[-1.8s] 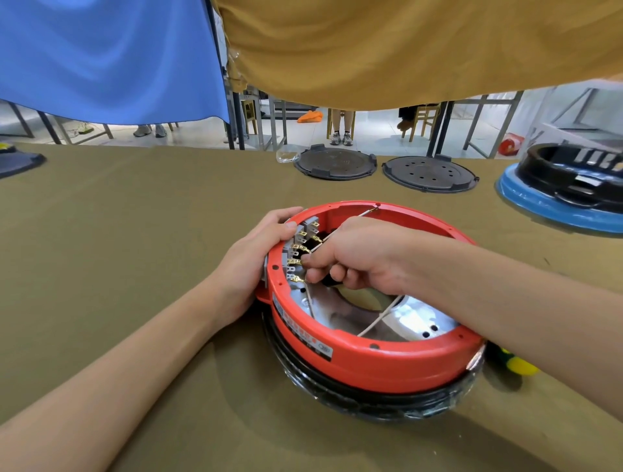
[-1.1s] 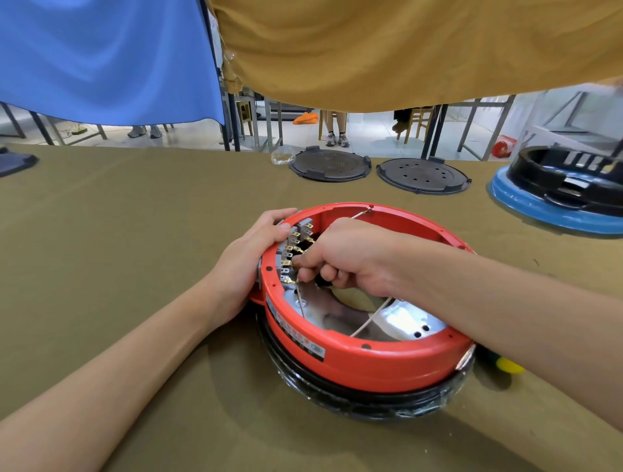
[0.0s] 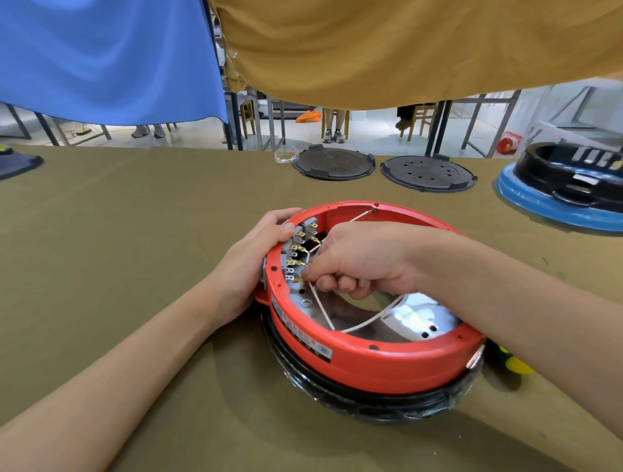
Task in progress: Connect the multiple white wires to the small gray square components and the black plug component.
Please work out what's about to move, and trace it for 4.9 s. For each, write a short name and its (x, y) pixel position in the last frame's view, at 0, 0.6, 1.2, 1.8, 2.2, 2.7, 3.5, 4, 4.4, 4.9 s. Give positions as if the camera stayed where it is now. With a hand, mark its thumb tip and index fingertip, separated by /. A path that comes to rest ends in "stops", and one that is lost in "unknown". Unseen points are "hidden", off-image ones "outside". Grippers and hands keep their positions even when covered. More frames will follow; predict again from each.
round red appliance housing: (374, 307) (373, 307) (374, 306) (374, 306) (374, 307) (374, 307) (382, 308) stops
long white wire with multiple brass terminals: (320, 305) (314, 309) (325, 308) (329, 309) (328, 310) (322, 308) (321, 309) (325, 311) (324, 311) (331, 314)
right hand: (305, 278)/(316, 280) (299, 293)/(312, 291) (305, 287)/(315, 286) (301, 273)/(314, 275) (300, 282)/(312, 283) (305, 280)/(308, 282) (305, 282)/(314, 282) (311, 288)/(324, 284) stops

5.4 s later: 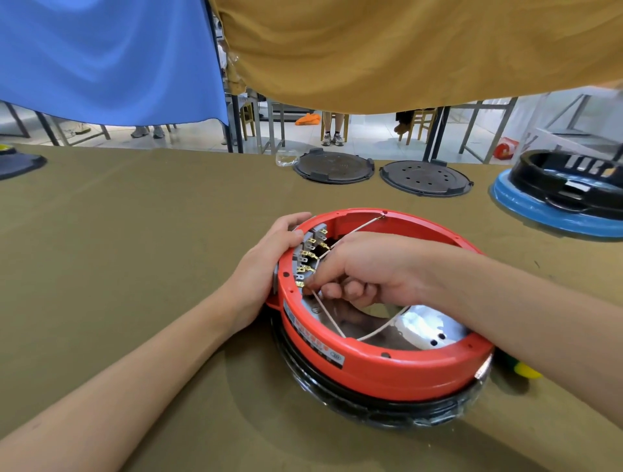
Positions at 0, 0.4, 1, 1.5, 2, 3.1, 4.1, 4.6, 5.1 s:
round red appliance housing: (384, 312) (384, 313) (385, 312) (384, 314) (386, 314) (388, 314) (394, 318) (360, 317) (362, 320)
long white wire with multiple brass terminals: (329, 314) (322, 310) (323, 312) (323, 307) (324, 311) (325, 307) (331, 314) (331, 314) (302, 335)
left hand: (301, 237)/(317, 219) (301, 235)/(314, 210) (300, 236)/(317, 209) (303, 239)/(319, 218) (302, 240)/(322, 211) (299, 232)/(320, 216) (304, 262)/(324, 241) (292, 235)/(305, 222) (403, 292)/(396, 281)
right hand: (309, 290)/(315, 290) (311, 271)/(312, 277) (308, 270)/(310, 273) (315, 263)/(314, 270) (316, 261)/(315, 258) (329, 249)/(325, 251) (382, 205)/(367, 202) (407, 238)/(385, 228) (405, 244)/(382, 217)

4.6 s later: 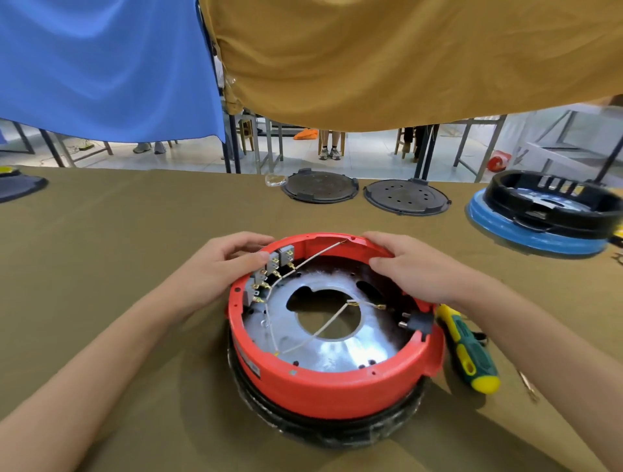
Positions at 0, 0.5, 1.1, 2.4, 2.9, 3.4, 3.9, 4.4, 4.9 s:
long white wire with multiple brass terminals: (270, 325) (277, 350) (262, 313) (292, 320) (287, 337) (286, 349) stops
left hand: (268, 257)/(281, 245) (364, 311)/(360, 300) (304, 269)/(308, 266) (342, 269)/(359, 277) (378, 291)/(381, 296) (378, 315)/(379, 318) (384, 311)/(378, 313) (386, 311)/(382, 315) (389, 314)/(381, 315)
right hand: (375, 259)/(356, 249) (372, 265)/(352, 239) (354, 275)/(326, 237) (357, 266)/(340, 258) (360, 278)/(340, 255) (349, 272)/(338, 256) (347, 274)/(337, 257) (354, 254)/(338, 239) (361, 244)/(351, 231)

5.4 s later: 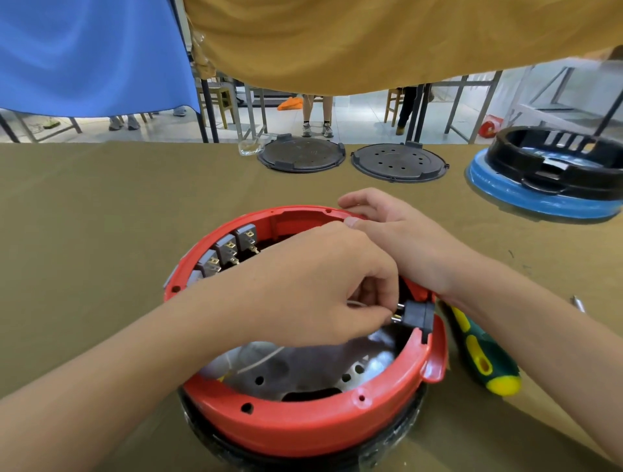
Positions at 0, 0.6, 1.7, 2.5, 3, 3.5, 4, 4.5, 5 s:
round red appliance housing: (302, 333) (301, 333) (299, 333) (296, 331) (296, 332) (297, 331) (304, 329) (314, 342) (328, 359)
long white wire with multiple brass terminals: (258, 362) (258, 359) (261, 358) (259, 362) (258, 364) (257, 363) (215, 331) stops
left hand: (382, 308)/(385, 318) (374, 311)/(381, 326) (381, 312)/(384, 321) (377, 310)/(384, 328) (379, 310)/(389, 325) (376, 309)/(383, 324) (231, 233)/(209, 215) (232, 272)/(234, 234) (230, 252)/(261, 242)
right hand: (345, 220)/(334, 202) (336, 228)/(334, 201) (333, 231)/(334, 200) (333, 233)/(335, 203) (334, 234)/(334, 202) (336, 234)/(338, 203) (380, 241)/(336, 206) (340, 231)/(339, 209) (313, 258)/(333, 248)

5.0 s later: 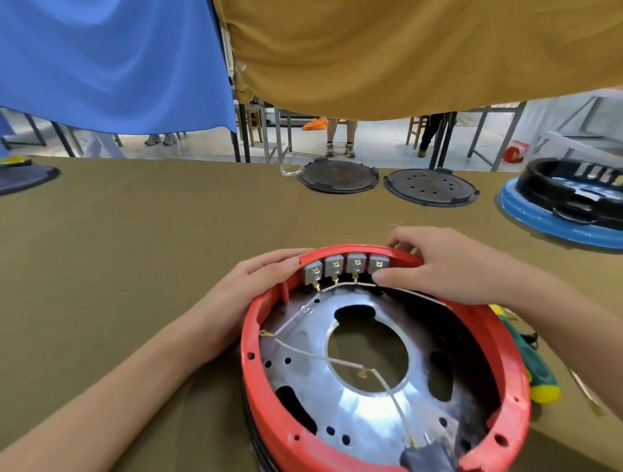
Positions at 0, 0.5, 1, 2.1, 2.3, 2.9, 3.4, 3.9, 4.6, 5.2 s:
round red appliance housing: (380, 360) (379, 368) (380, 370) (380, 371) (375, 373) (367, 372) (369, 371) (375, 378) (383, 371) (382, 366)
long white wire with multiple brass terminals: (290, 320) (293, 319) (290, 320) (315, 311) stops
short white wire with brass ends: (582, 387) (582, 387) (582, 387) (582, 387) (582, 387) (582, 387) (592, 364) (611, 335) (451, 271) (383, 323)
left hand: (298, 262)/(319, 255) (299, 265)/(323, 258) (298, 262)/(319, 253) (299, 270)/(317, 264) (300, 266)/(312, 258) (310, 267)/(318, 251) (313, 260)/(327, 242) (312, 263)/(327, 244) (303, 242)/(314, 222) (290, 270)/(315, 259)
right hand: (368, 271)/(382, 263) (358, 285)/(387, 271) (306, 292)/(316, 257) (338, 274)/(327, 258) (363, 264)/(350, 235) (452, 236)/(434, 246) (529, 311)/(546, 301) (541, 281)/(533, 266) (428, 248)/(430, 241) (387, 300)/(363, 293)

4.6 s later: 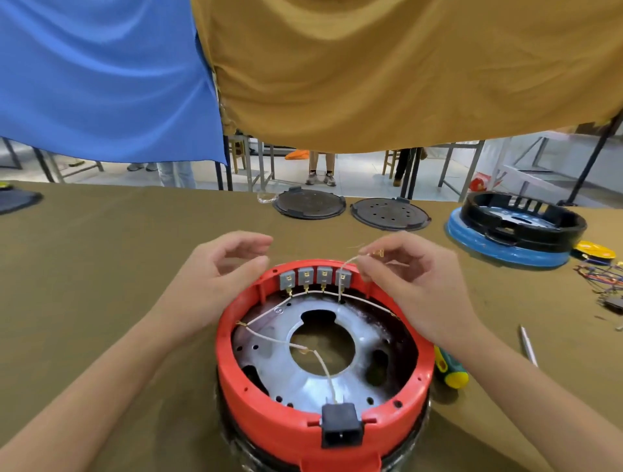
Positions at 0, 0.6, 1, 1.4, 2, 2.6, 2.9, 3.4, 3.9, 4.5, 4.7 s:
round red appliance housing: (324, 362) (328, 361) (328, 345) (332, 336) (339, 338) (344, 336) stops
short white wire with brass ends: (343, 270) (297, 303) (289, 300) (282, 263) (286, 312) (284, 317) (279, 308) (279, 318) stops
left hand: (265, 258)/(273, 242) (255, 283)/(275, 273) (263, 306)/(259, 280) (278, 265)/(266, 262) (267, 274)/(281, 259) (270, 269)/(286, 261) (270, 268)/(288, 260) (270, 267)/(290, 260) (266, 264)/(284, 256) stops
right hand: (361, 262)/(361, 256) (323, 301)/(307, 297) (313, 297)/(298, 300) (306, 258)/(295, 257) (293, 304)/(289, 309) (292, 304)/(291, 307) (294, 293)/(293, 298) (290, 307)/(289, 311) (285, 306)/(285, 310) stops

